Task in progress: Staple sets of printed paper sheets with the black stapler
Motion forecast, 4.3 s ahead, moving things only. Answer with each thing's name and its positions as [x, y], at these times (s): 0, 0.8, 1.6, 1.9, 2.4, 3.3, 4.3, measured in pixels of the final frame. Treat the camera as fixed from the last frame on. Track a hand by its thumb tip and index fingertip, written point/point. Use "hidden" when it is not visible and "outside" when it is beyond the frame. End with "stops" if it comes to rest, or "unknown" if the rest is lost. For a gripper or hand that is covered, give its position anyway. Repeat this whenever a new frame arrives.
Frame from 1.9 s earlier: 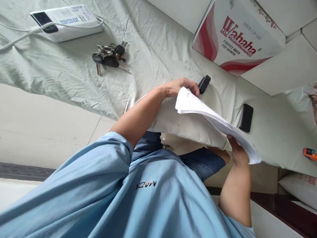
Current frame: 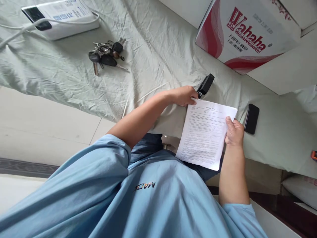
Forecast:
stack of printed paper sheets: [206, 134] [204, 131] [203, 129] [203, 130] [203, 129] [203, 130] [201, 128]
left hand: [194, 107]/[191, 106] [196, 103]/[195, 100] [191, 97]/[194, 99] [191, 98]/[193, 101] [192, 98]/[194, 101] [194, 98]/[195, 100] [193, 97]/[194, 93]
right hand: [226, 116]/[224, 117] [228, 112]/[227, 115] [230, 110]/[229, 120] [229, 111]/[229, 118] [232, 112]/[232, 115] [233, 111]/[232, 114] [230, 107]/[227, 113]

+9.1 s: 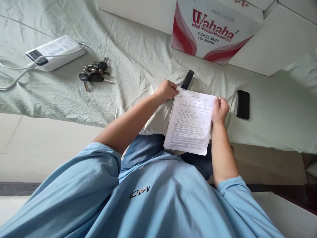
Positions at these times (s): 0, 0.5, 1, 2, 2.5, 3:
stack of printed paper sheets: [190, 122] [189, 121] [191, 122] [186, 121] [210, 100] [205, 106]
left hand: [178, 94]/[176, 91] [177, 92]/[175, 91] [178, 101]/[174, 100] [174, 108]/[169, 109] [179, 104]/[171, 104] [169, 102]/[165, 98]
right hand: [218, 95]/[214, 102] [215, 95]/[214, 105] [219, 95]/[215, 104] [219, 120]/[210, 120] [217, 132]/[229, 121] [216, 125]/[221, 119]

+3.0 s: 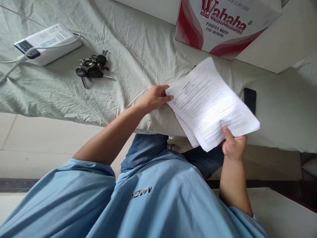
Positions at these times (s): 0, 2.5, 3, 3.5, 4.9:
stack of printed paper sheets: [211, 106] [215, 115] [217, 114] [220, 111] [205, 135]
left hand: [173, 101]/[169, 97] [176, 112]/[174, 109] [178, 110]/[177, 108] [179, 112]/[177, 108] [188, 122]/[183, 125]
right hand: [221, 126]/[227, 120] [225, 121]/[231, 114] [225, 119]/[230, 113] [228, 122]/[234, 114] [225, 120]/[225, 116]

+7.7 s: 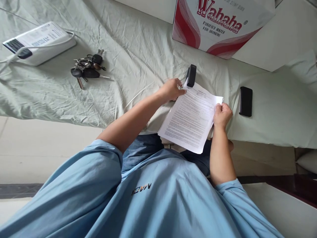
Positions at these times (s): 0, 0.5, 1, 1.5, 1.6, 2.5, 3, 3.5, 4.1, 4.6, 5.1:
stack of printed paper sheets: [190, 118] [190, 117] [191, 117] [192, 118] [192, 118] [190, 120] [190, 120] [193, 122] [192, 122] [197, 121] [195, 117]
left hand: [185, 94]/[183, 88] [173, 111]/[171, 113] [169, 118]/[168, 123] [168, 124]/[168, 128] [167, 123]/[167, 127] [178, 83]/[181, 85] [179, 84]/[182, 84] [181, 87]/[189, 81] [184, 88]/[190, 81] [186, 79]/[177, 90] unknown
right hand: [219, 105]/[218, 109] [218, 105]/[218, 109] [217, 105]/[217, 110] [215, 101]/[216, 105] [215, 100]/[216, 104] [215, 100]/[216, 106] [215, 100]/[215, 106] [215, 101]/[216, 106] [214, 100]/[214, 106] [223, 99]/[219, 107] [222, 100]/[219, 103]

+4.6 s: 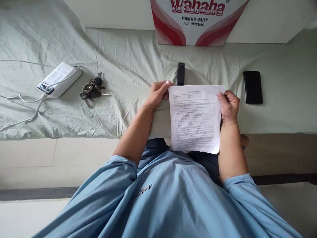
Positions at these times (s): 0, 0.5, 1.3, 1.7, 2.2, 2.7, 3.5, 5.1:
stack of printed paper sheets: [196, 119] [195, 114] [196, 113] [196, 113] [194, 114] [194, 114] [193, 115] [190, 115]
right hand: [220, 91]/[220, 99] [219, 91]/[219, 95] [223, 91]/[221, 96] [222, 91]/[221, 97] [220, 92]/[221, 99] [226, 88]/[224, 95] [222, 90]/[221, 97] unknown

